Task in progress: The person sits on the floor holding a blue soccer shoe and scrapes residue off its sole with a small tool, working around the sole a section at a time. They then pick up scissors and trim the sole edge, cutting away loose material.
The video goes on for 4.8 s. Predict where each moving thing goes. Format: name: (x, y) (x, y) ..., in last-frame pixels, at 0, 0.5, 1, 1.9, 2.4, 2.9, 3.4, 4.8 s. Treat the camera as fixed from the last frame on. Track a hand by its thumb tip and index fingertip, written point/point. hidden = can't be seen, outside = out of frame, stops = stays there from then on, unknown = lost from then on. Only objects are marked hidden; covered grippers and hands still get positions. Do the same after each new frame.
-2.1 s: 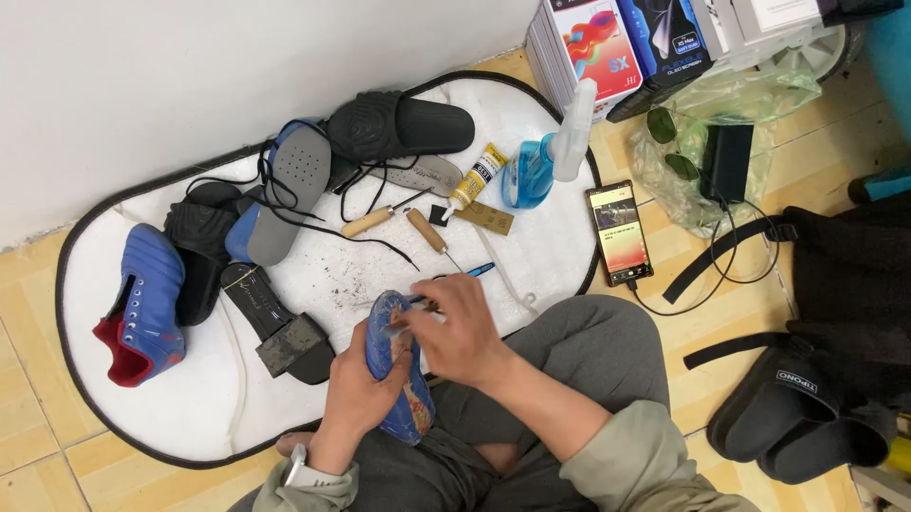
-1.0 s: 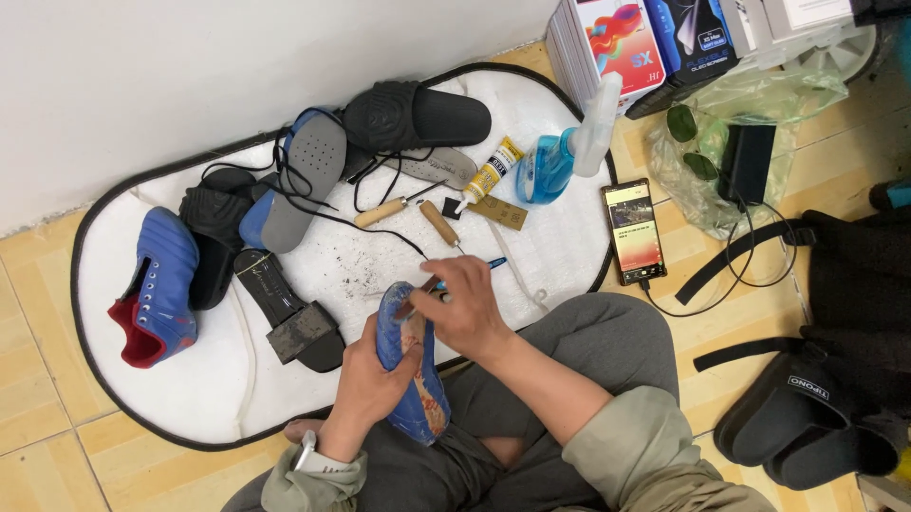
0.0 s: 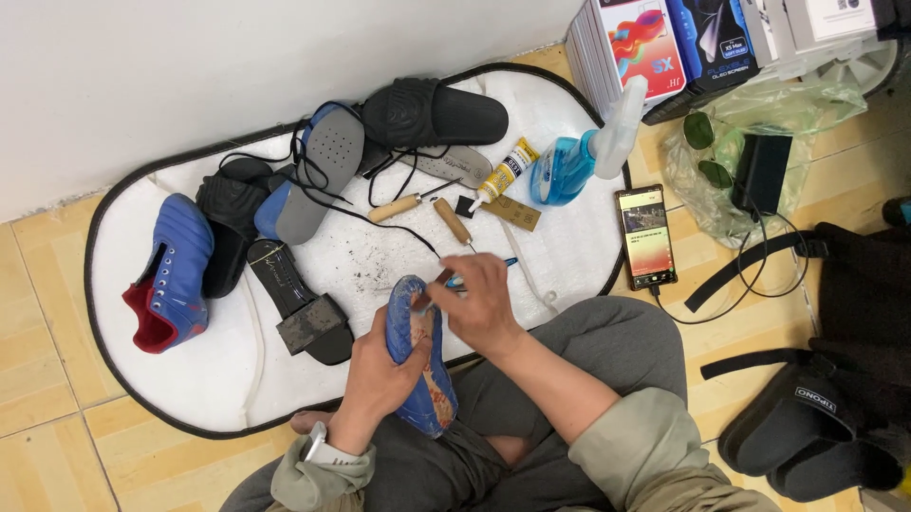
small reddish-brown sandpaper piece: (433, 289) (442, 282) (431, 296) (437, 279) (431, 293) (451, 269) (427, 302) (425, 305)
right hand: (442, 290)/(432, 288) (456, 285)/(441, 278) (442, 297)/(427, 290) (451, 283)/(435, 274) (443, 297)/(429, 290) (463, 276)/(447, 264) (441, 300)/(428, 297) (436, 305)/(424, 300)

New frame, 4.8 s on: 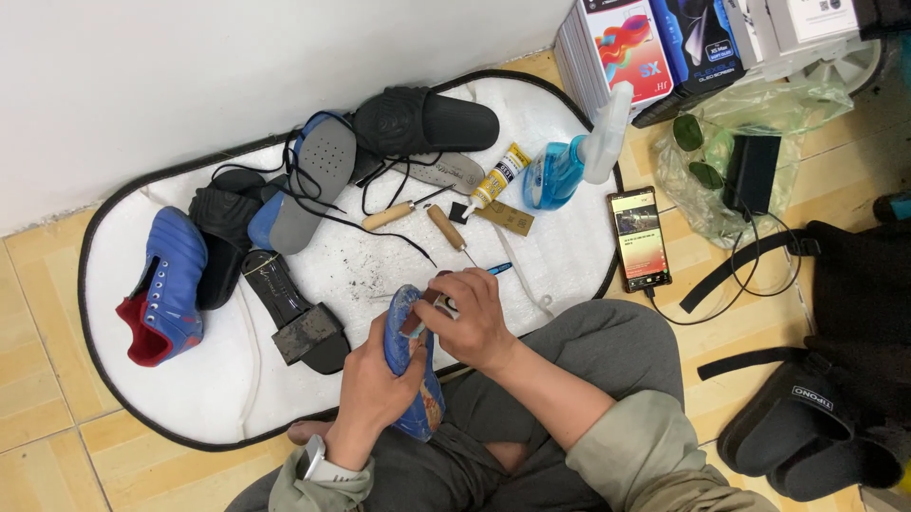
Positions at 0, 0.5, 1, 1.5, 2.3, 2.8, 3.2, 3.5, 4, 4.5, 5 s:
blue soccer shoe with worn sole: (413, 364) (417, 363) (417, 362) (418, 354) (427, 321) (419, 320) stops
small reddish-brown sandpaper piece: (420, 310) (445, 274) (424, 308) (448, 272) (450, 283) (421, 335) (413, 338) (414, 335) (442, 274) (417, 330) (452, 274)
left hand: (418, 349)/(399, 311) (423, 345)/(400, 307) (423, 346)/(404, 307) (425, 342)/(398, 301) (424, 329)/(396, 314) (427, 338)/(402, 300) (428, 342)/(396, 302) (430, 340)/(398, 300) (418, 334)/(391, 302) (423, 344)/(393, 301) (421, 335)/(395, 302)
right hand: (431, 310)/(418, 305) (454, 281)/(442, 271) (438, 308)/(423, 302) (457, 282)/(443, 272) (458, 284)/(447, 272) (438, 328)/(425, 318) (423, 337)/(413, 332) (426, 333)/(416, 328) (441, 288)/(433, 278) (430, 326)/(417, 324) (453, 286)/(440, 274)

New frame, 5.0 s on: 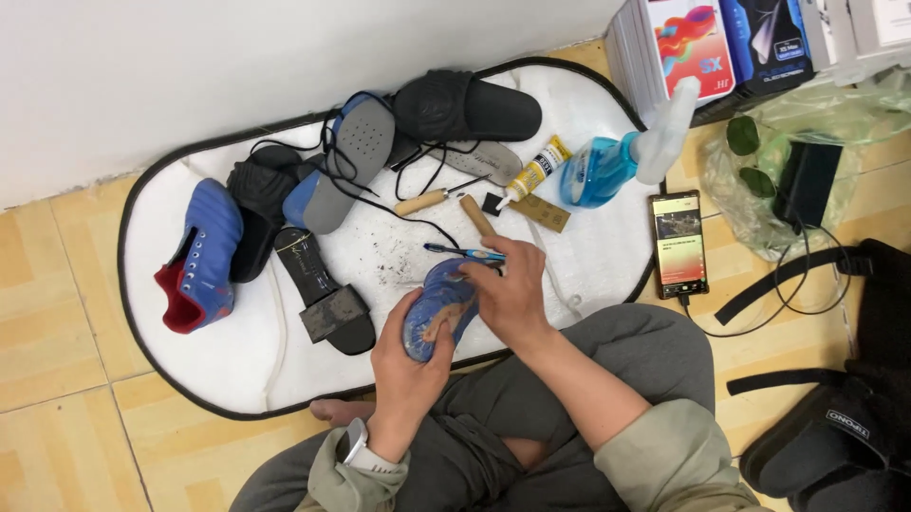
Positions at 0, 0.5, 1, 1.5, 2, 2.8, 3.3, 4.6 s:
small reddish-brown sandpaper piece: (477, 265) (453, 306) (458, 289) (456, 290) (447, 315) (458, 281) (449, 302) (451, 295)
right hand: (476, 277)/(464, 264) (465, 304)/(447, 299) (471, 287)/(457, 277) (459, 295)/(451, 287) (457, 311)/(448, 309) (465, 286)/(451, 278) (457, 301)/(445, 295) (459, 297)/(447, 291)

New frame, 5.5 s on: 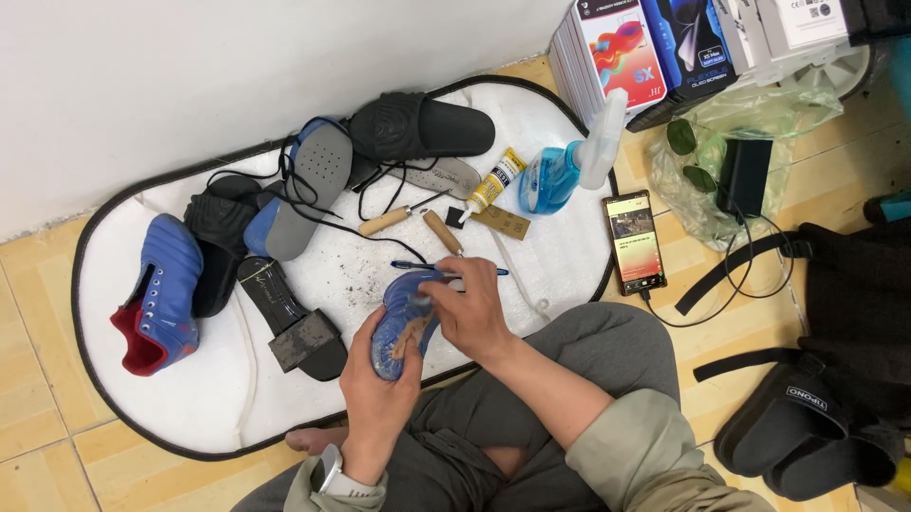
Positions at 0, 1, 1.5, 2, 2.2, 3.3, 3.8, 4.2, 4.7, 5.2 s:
small reddish-brown sandpaper piece: (433, 287) (425, 293) (428, 295) (423, 303) (438, 278) (418, 309) (439, 274) (431, 282) (436, 283) (422, 311)
right hand: (437, 297)/(425, 285) (434, 297)/(422, 289) (435, 301)/(420, 292) (433, 305)/(421, 299) (437, 295)/(425, 286) (426, 311)/(416, 307) (442, 290)/(430, 278) (430, 297)/(421, 290) (439, 298)/(427, 288) (427, 313)/(414, 309)

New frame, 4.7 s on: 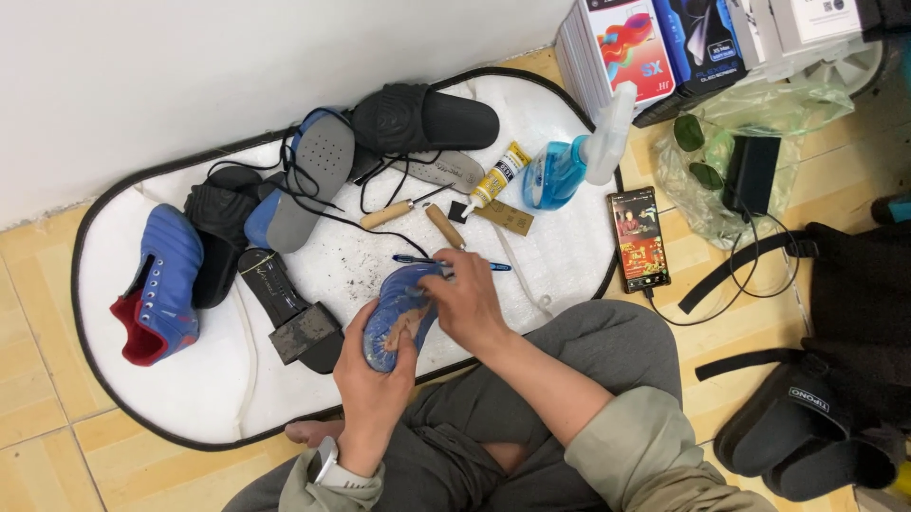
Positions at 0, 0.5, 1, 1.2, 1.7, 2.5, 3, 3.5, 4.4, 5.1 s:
blue soccer shoe with worn sole: (401, 316) (399, 318) (404, 318) (402, 319) (401, 321) (405, 341) (402, 339) (401, 338) (399, 344) (435, 351)
small reddish-brown sandpaper piece: (434, 276) (420, 304) (434, 271) (421, 301) (428, 290) (431, 309) (422, 320) (444, 274) (427, 305) (462, 277)
left hand: (404, 332)/(374, 301) (409, 336)/(378, 300) (407, 337)/(377, 302) (409, 337)/(377, 303) (406, 337)/(376, 303) (410, 362)/(381, 327) (406, 373)/(371, 345) (401, 373)/(361, 345) (403, 377)/(364, 351) (387, 376)/(405, 335)
right hand: (437, 291)/(425, 281) (425, 306)/(412, 302) (437, 285)/(429, 274) (425, 302)/(412, 296) (436, 296)/(423, 286) (441, 309)/(430, 299) (430, 321)/(421, 316) (453, 281)/(440, 268) (434, 307)/(424, 301) (456, 254)/(437, 251)

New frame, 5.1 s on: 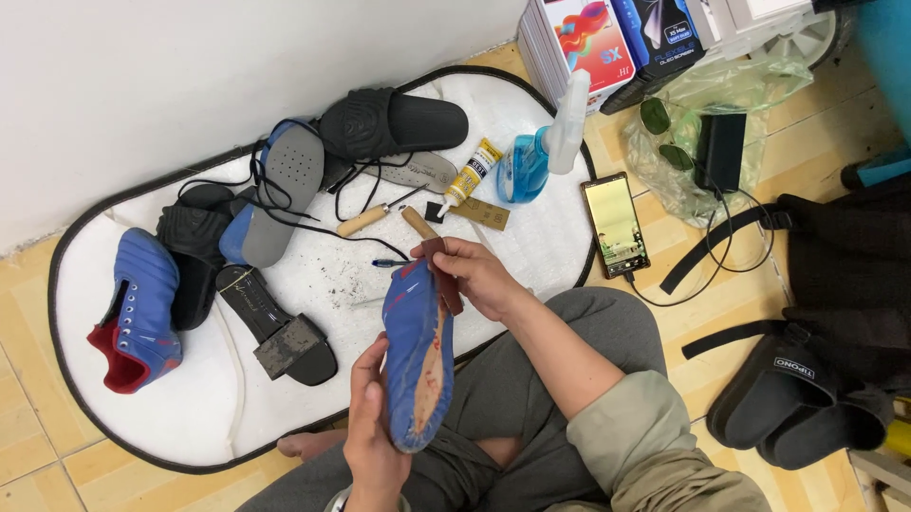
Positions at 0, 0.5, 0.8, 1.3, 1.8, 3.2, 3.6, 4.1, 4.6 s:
blue soccer shoe with worn sole: (419, 353) (420, 375) (404, 385) (404, 381) (398, 382) (404, 390) (404, 391) (407, 389) (399, 389)
small reddish-brown sandpaper piece: (443, 277) (427, 301) (425, 309) (413, 316) (426, 301) (421, 299) (426, 287) (430, 281) (414, 335)
left hand: (370, 381)/(387, 339) (374, 363)/(410, 351) (362, 358)/(418, 344) (363, 356)/(419, 343) (356, 357)/(418, 343) (367, 357)/(433, 350) (366, 358)/(427, 349) (366, 362)/(426, 351) (361, 367)/(420, 353)
right hand: (435, 255)/(416, 254) (418, 284)/(402, 283) (414, 292)/(398, 283) (424, 309)/(409, 316) (437, 305)/(421, 304) (422, 309)/(419, 306) (429, 297)/(420, 296) (433, 296)/(423, 292) (421, 364)/(412, 366)

